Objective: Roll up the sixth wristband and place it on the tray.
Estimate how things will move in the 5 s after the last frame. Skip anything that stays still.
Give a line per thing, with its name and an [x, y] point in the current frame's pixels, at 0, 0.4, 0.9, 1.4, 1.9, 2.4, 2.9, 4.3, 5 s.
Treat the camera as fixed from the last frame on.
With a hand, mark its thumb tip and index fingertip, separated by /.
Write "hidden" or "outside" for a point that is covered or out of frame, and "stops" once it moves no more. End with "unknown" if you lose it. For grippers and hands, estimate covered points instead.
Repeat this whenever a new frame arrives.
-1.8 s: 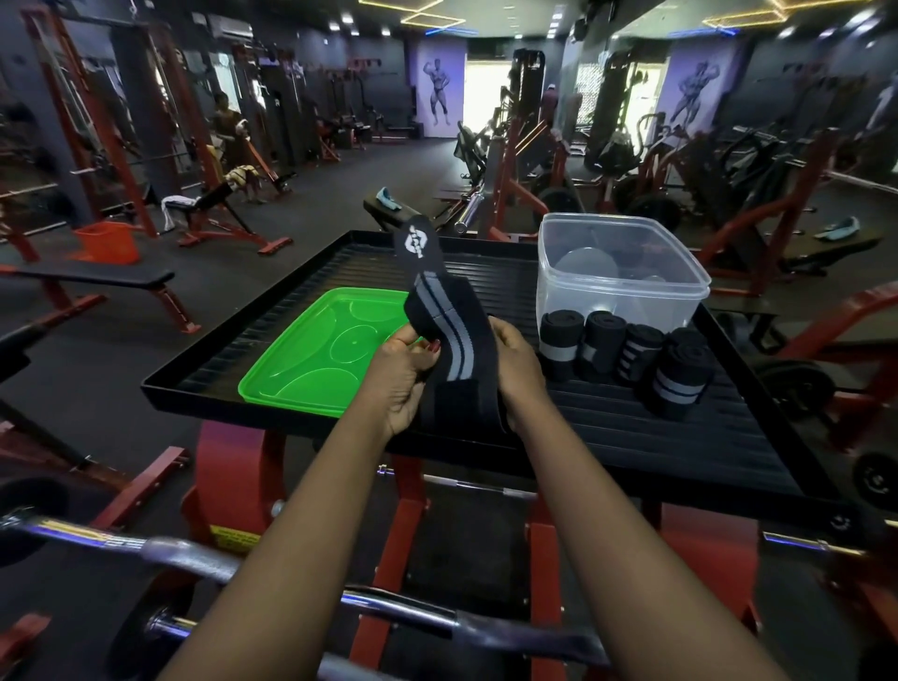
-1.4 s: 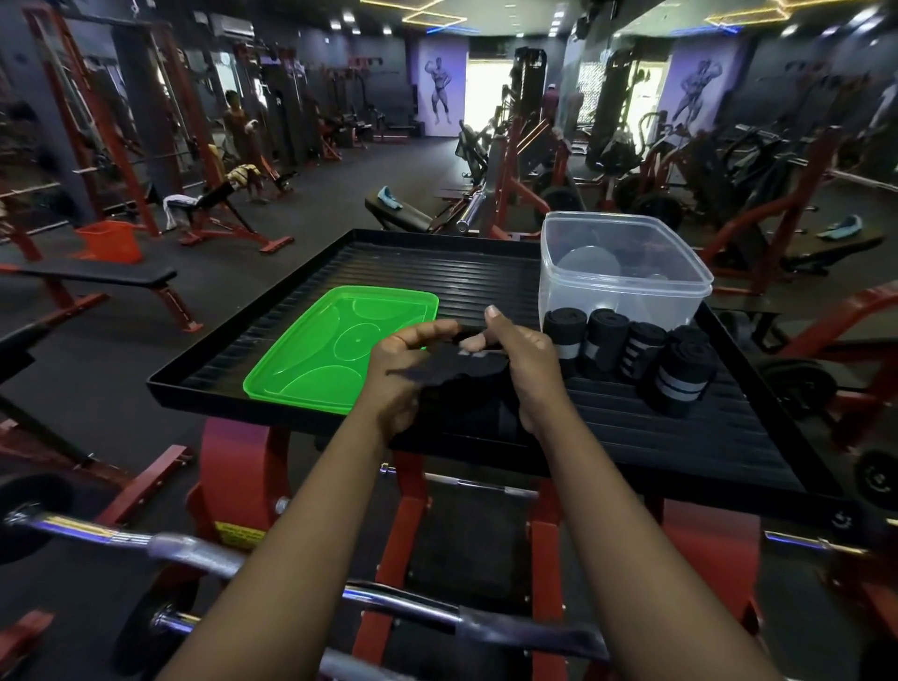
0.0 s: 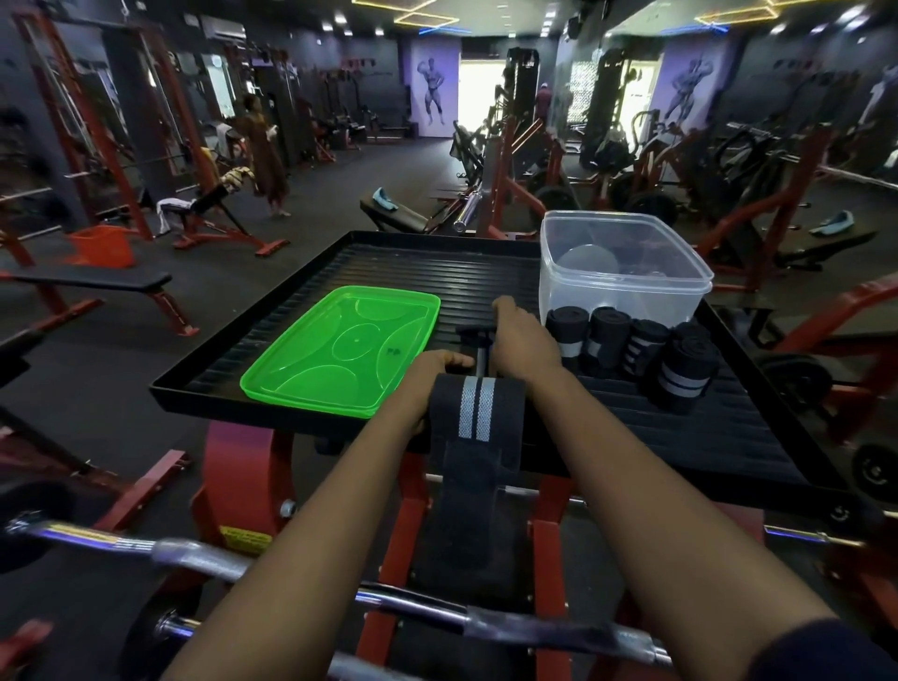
black wrist wrap with grey stripes: [474, 414] [477, 404] [479, 401] [484, 399] [480, 400] [483, 399] [482, 397] [484, 423] [483, 423]
left hand: [464, 369]/[471, 368] [448, 308]/[449, 287] [448, 298]/[463, 310] [456, 308]/[467, 303] [459, 315]/[461, 305] [458, 323]/[461, 311] [459, 319]/[461, 307] [480, 349]/[481, 339] [470, 341]/[487, 336]
right hand: [503, 337]/[498, 311] [500, 305]/[493, 299] [460, 321]/[481, 311] [476, 311]/[494, 327] [477, 311]/[473, 304] [472, 316]/[479, 312] [470, 326]/[473, 299] [494, 350]/[494, 341] [508, 343]/[502, 328]

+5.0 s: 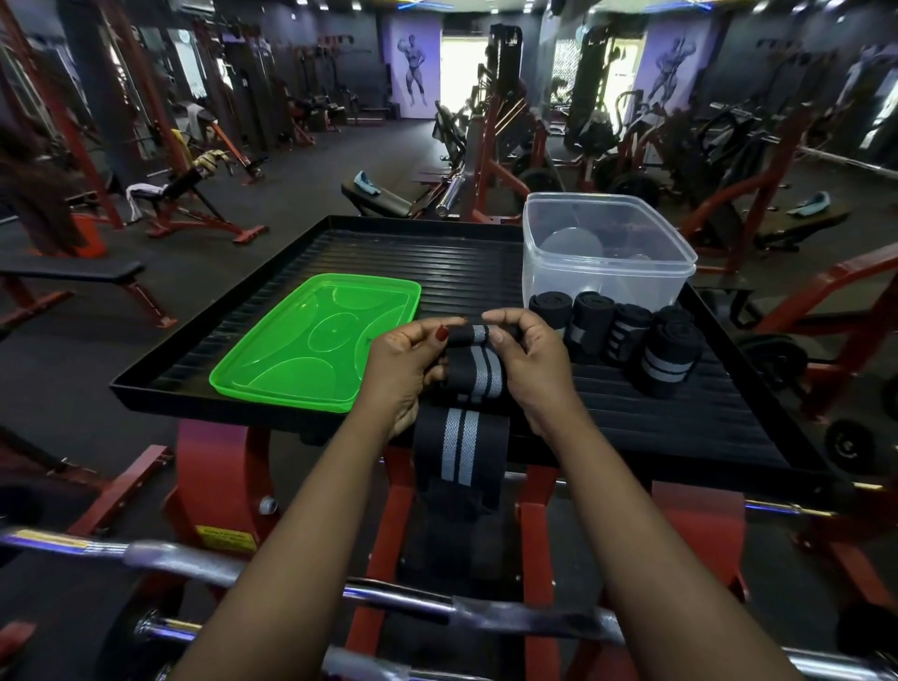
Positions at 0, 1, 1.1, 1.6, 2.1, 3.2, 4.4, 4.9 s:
left hand: [450, 329]/[467, 324] [450, 343]/[457, 324] [453, 331]/[461, 317] [456, 336]/[459, 307] [453, 338]/[455, 319] [461, 340]/[462, 322] [446, 346]/[444, 319] [438, 347]/[441, 317]
right hand: [490, 330]/[482, 315] [471, 342]/[465, 328] [478, 339]/[473, 327] [476, 333]/[474, 322] [474, 334]/[475, 321] [469, 343]/[471, 323] [471, 334]/[476, 310] [493, 332]/[470, 326]

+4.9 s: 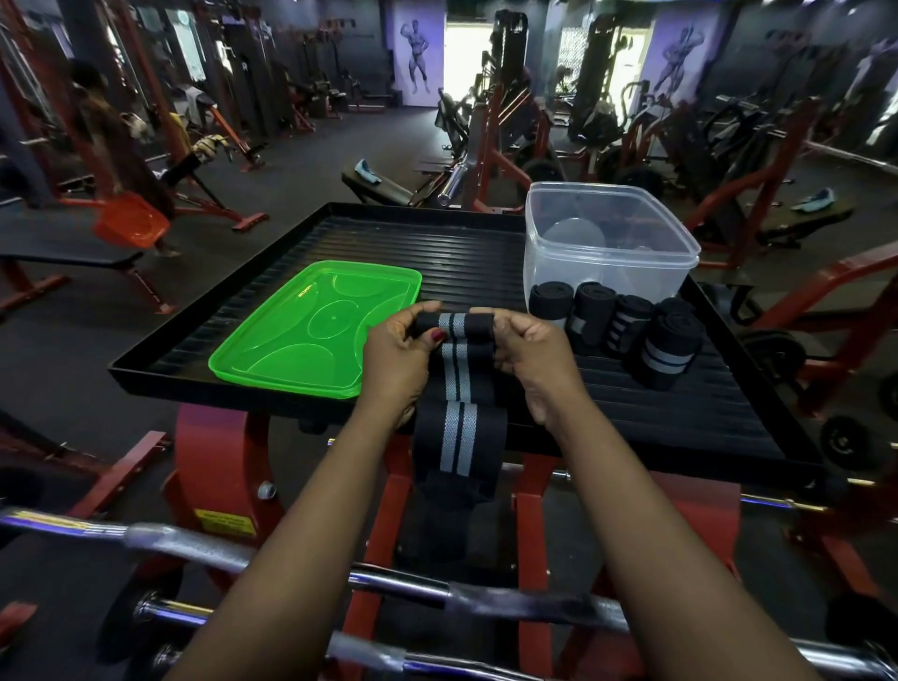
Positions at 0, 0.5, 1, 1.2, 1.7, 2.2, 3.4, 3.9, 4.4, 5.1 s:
black wrist wrap with grey stripes: [459, 393] [462, 395] [466, 386] [471, 387] [481, 386] [476, 383] stops
left hand: [438, 335]/[441, 305] [441, 329]/[435, 301] [455, 323]/[456, 299] [455, 325]/[456, 308] [456, 327]/[462, 309] [460, 327]/[461, 307] [459, 330]/[460, 312] [461, 329]/[461, 312] [464, 330]/[463, 311] [463, 340]/[458, 314]
right hand: [493, 321]/[471, 315] [494, 304]/[469, 308] [485, 325]/[483, 303] [478, 334]/[478, 311] [471, 334]/[475, 315] [478, 331]/[482, 311] [470, 334]/[473, 313] [473, 329]/[476, 315] [472, 324]/[480, 313] [473, 320]/[476, 317]

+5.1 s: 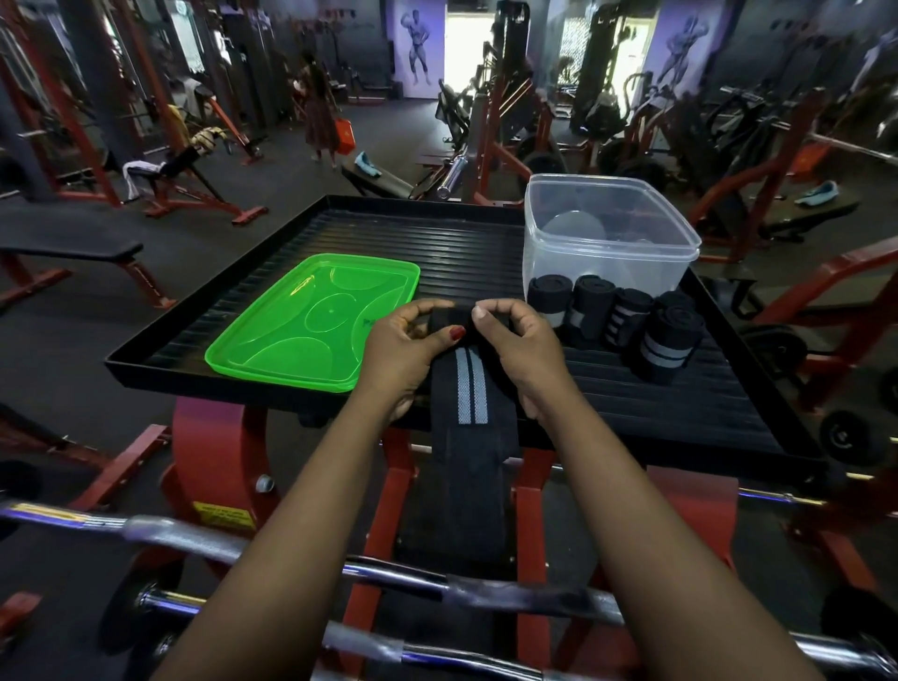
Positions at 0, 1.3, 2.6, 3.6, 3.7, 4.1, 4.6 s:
black wrist wrap with grey stripes: [470, 376] [483, 362] [461, 351] [462, 335] [465, 333] [469, 329] [453, 324]
left hand: [461, 333]/[456, 307] [446, 321]/[457, 308] [450, 325]/[453, 306] [454, 324]/[451, 296] [454, 322]/[454, 301] [457, 322]/[451, 312] [439, 310]/[430, 300]
right hand: [470, 312]/[474, 310] [493, 320]/[499, 308] [472, 339]/[477, 310] [476, 316]/[482, 301] [477, 321]/[481, 304] [473, 323]/[483, 309] [483, 351]/[457, 303]

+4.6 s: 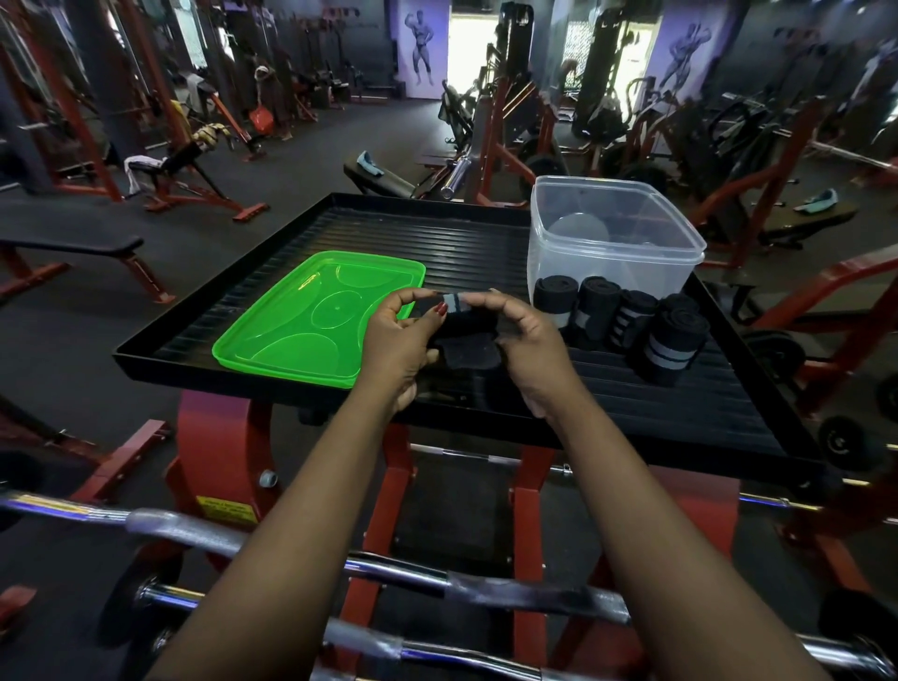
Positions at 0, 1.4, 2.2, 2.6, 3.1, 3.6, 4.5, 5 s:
black wrist wrap with grey stripes: [460, 323] [490, 334] [480, 330] [483, 334] [477, 335] [477, 338] [493, 319] [594, 336]
left hand: [447, 308]/[438, 298] [484, 345]/[465, 325] [476, 366]/[461, 311] [472, 328]/[466, 317] [468, 328]/[454, 318] [474, 353]/[464, 316] [490, 350]/[483, 313] [582, 369]/[578, 330]
right hand: [490, 349]/[465, 302] [477, 325]/[483, 322] [472, 322]/[477, 323] [470, 343]/[492, 325] [471, 324]/[474, 316] [472, 323]/[483, 322] [484, 326]/[506, 288] [578, 338]/[620, 306]

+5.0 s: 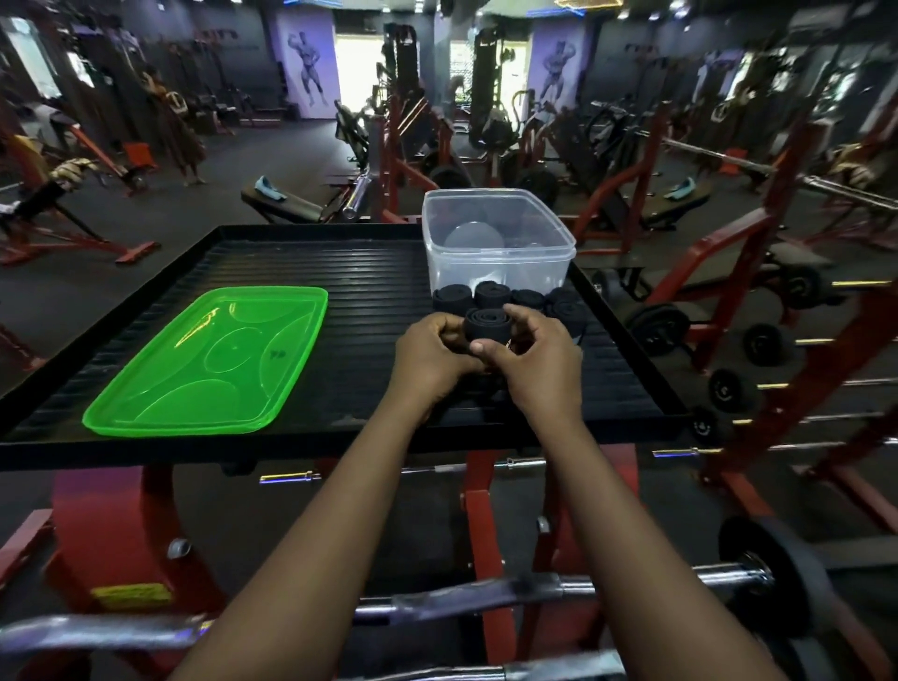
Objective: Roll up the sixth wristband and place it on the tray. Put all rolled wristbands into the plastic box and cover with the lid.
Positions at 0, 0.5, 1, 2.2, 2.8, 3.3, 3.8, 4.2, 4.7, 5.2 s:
black wrist wrap with grey stripes: [487, 337] [523, 329] [514, 335] [516, 319] stops
clear plastic box: [497, 250] [497, 250] [497, 250] [497, 250] [497, 250] [495, 248] [473, 240] [419, 241] [352, 251] [327, 276]
left hand: [482, 370]/[474, 334] [511, 346]/[514, 327] [487, 342]/[496, 327] [201, 373]/[209, 372] [287, 307]/[302, 306] [419, 254]/[432, 241] [398, 251]/[409, 236] [356, 246]/[362, 240] [285, 229]/[289, 240] [254, 272]/[276, 238]
right hand: [472, 342]/[506, 306] [523, 342]/[546, 308] [508, 338]/[509, 326] [224, 363]/[229, 369] [307, 296]/[307, 317] [441, 231]/[445, 234] [413, 232]/[415, 248] [364, 239]/[368, 250] [278, 225]/[274, 209] [311, 289]/[321, 298]

